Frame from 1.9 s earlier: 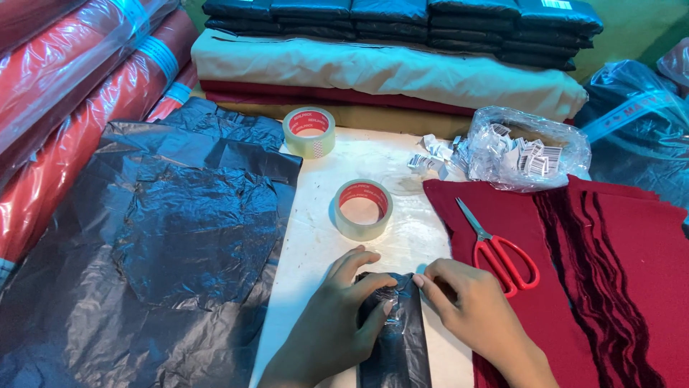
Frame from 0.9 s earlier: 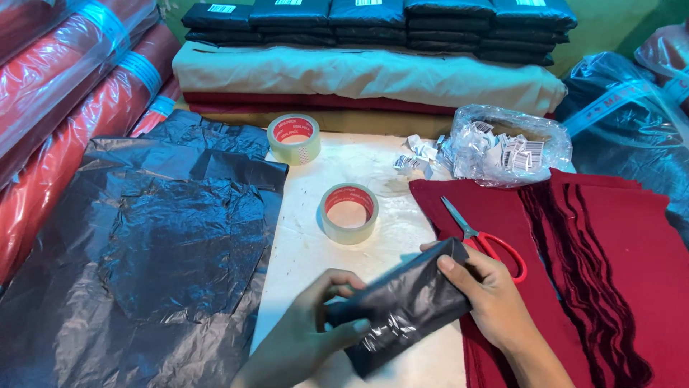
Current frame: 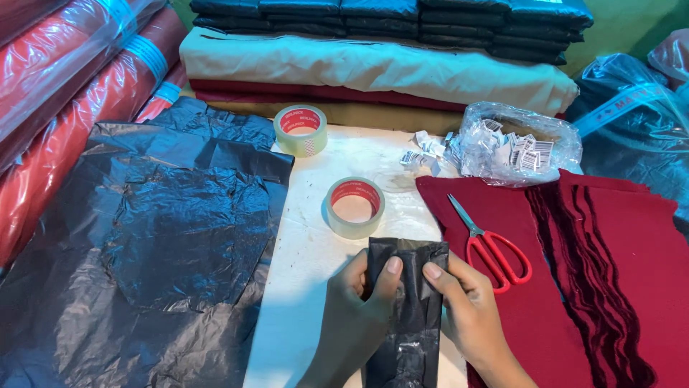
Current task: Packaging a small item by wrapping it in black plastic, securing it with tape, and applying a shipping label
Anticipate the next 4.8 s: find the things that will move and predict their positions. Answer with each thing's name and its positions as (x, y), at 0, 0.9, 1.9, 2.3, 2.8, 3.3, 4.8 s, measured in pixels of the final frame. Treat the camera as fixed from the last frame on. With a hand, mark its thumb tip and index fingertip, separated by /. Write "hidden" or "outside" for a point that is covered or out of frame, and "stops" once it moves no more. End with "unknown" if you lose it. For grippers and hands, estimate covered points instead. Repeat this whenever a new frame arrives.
small package wrapped in black plastic: (406, 318) (402, 323) (400, 328) (391, 329) (396, 330) (392, 332) (399, 333)
left hand: (397, 260)/(394, 283) (390, 263)/(387, 285) (406, 279)/(390, 292) (394, 273)/(387, 280) (404, 276)/(394, 281) (399, 271)/(395, 272) (407, 275)/(405, 277)
right hand: (429, 267)/(419, 279) (422, 268)/(413, 274) (418, 283)/(423, 279) (427, 277)/(425, 260) (417, 285)/(424, 281) (420, 289)/(415, 280) (427, 283)/(429, 293)

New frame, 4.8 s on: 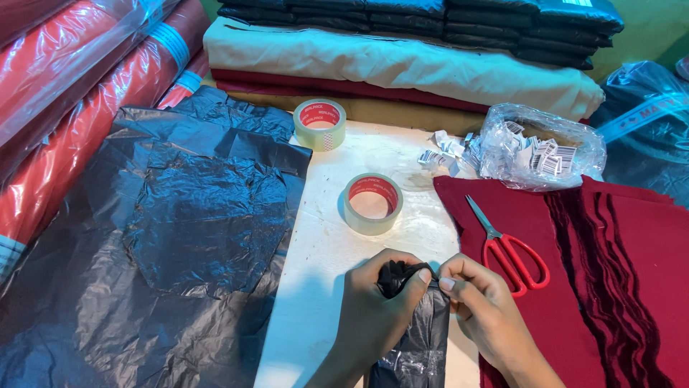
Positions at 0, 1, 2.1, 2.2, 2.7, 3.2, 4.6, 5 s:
left hand: (425, 272)/(423, 274) (401, 269)/(407, 267) (397, 278)/(398, 270) (398, 275)/(395, 268) (394, 284)/(398, 283) (400, 283)/(416, 269) (390, 284)/(403, 282) (390, 283)/(400, 279)
right hand: (442, 281)/(444, 292) (448, 280)/(453, 290) (438, 283)/(441, 289) (437, 283)/(443, 291) (433, 285)/(436, 294) (435, 285)/(440, 293) (429, 286)/(429, 285) (427, 291)/(420, 278)

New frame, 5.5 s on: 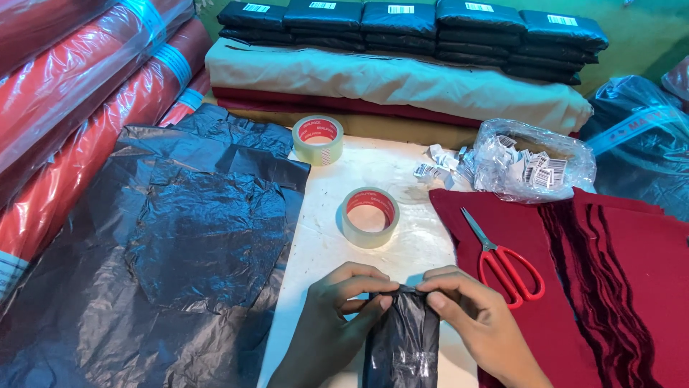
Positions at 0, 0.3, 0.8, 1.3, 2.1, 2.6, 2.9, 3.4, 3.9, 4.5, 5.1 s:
roll of clear tape with red core: (370, 218) (370, 218) (370, 218) (370, 218) (403, 253) (404, 266) stops
left hand: (389, 296)/(400, 287) (383, 304)/(394, 296) (394, 312)/(396, 307) (399, 329)/(393, 309) (401, 321)/(394, 306) (390, 305)/(384, 310) (407, 288)/(403, 234) (407, 295)/(410, 281) (404, 293)/(407, 281) (403, 289)/(401, 274) (401, 284)/(390, 259)
right hand: (432, 296)/(417, 292) (422, 307)/(406, 305) (416, 316)/(408, 308) (413, 286)/(408, 290) (414, 282)/(408, 278) (412, 299)/(415, 294) (412, 299)/(418, 298) (409, 298)/(412, 295) (423, 289)/(410, 278) (424, 281)/(408, 283) (424, 281)/(406, 280)

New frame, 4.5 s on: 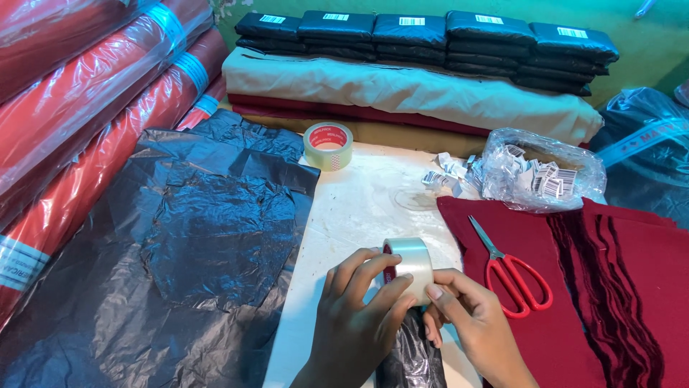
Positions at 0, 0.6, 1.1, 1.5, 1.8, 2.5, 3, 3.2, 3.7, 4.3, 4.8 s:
left hand: (408, 294)/(406, 279) (406, 290)/(396, 265) (397, 286)/(396, 287) (402, 286)/(395, 259) (401, 288)/(394, 271) (392, 282)/(394, 268) (381, 282)/(379, 292) (384, 273)/(377, 279) (389, 275)/(381, 281) (383, 285)/(387, 270) (375, 278)/(378, 289)
right hand: (430, 288)/(413, 290) (429, 288)/(412, 286) (428, 287)/(412, 284) (427, 290)/(411, 286) (425, 291)/(410, 286) (422, 294)/(412, 291) (414, 300)/(403, 293) stops

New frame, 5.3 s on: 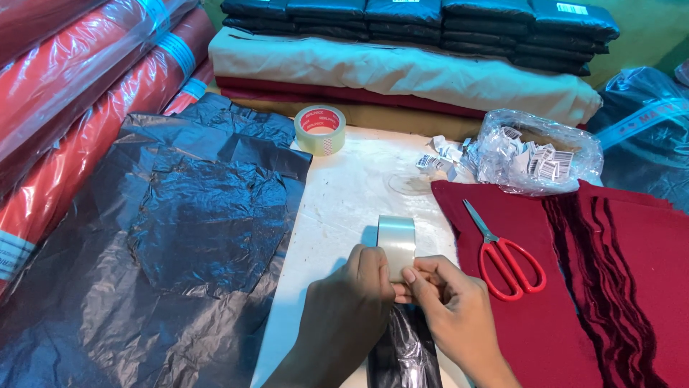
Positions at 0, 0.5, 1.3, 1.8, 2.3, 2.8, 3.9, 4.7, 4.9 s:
roll of clear tape with red core: (396, 250) (395, 248) (389, 243) (392, 233) (395, 227) (395, 222) (395, 232) (399, 242) (399, 244)
left hand: (395, 272)/(379, 278) (385, 269)/(382, 256) (387, 254)/(391, 259) (388, 264)/(385, 249) (384, 245)/(387, 237) (396, 225)/(392, 196) (397, 227)/(402, 195) (396, 232)/(408, 203) (395, 234)/(410, 207)
right hand: (410, 276)/(410, 272) (410, 275)/(406, 269) (408, 252)/(400, 254) (411, 252)/(408, 240) (421, 248)/(416, 232) (419, 210)/(413, 203) (442, 205)/(445, 195) (482, 259)/(475, 225) (476, 277)/(468, 219)

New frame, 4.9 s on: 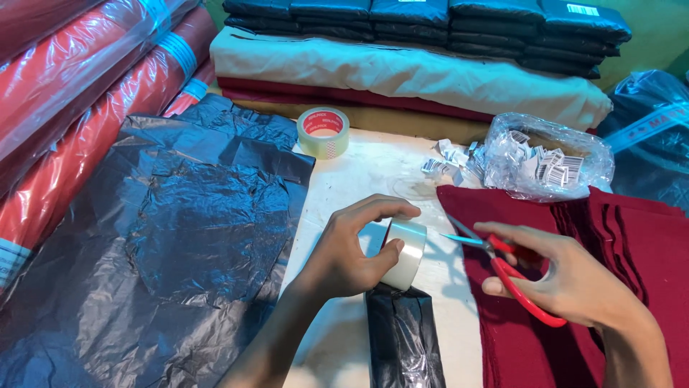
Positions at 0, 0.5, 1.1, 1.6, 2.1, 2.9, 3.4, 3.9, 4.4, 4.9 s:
roll of clear tape with red core: (402, 254) (407, 261) (404, 260) (402, 255) (375, 220) (387, 211) stops
red-handled scissors: (506, 262) (489, 273) (486, 271) (504, 253) (491, 241) stops
left hand: (398, 244)/(414, 215) (402, 259)/(434, 227) (399, 257)/(429, 224) (396, 249)/(414, 192) (379, 211)/(400, 177) (360, 265)/(369, 236) (375, 299)/(370, 296) (388, 295)/(383, 290) (397, 300)/(395, 280) (387, 298)/(385, 277)
right hand: (481, 287)/(473, 226) (471, 306)/(459, 240) (475, 306)/(465, 246) (487, 273)/(492, 239) (492, 253)/(502, 221) (411, 294)/(415, 297) (421, 305)/(410, 304) (420, 298)/(414, 301) (421, 307)/(406, 306) (412, 303)/(404, 302)

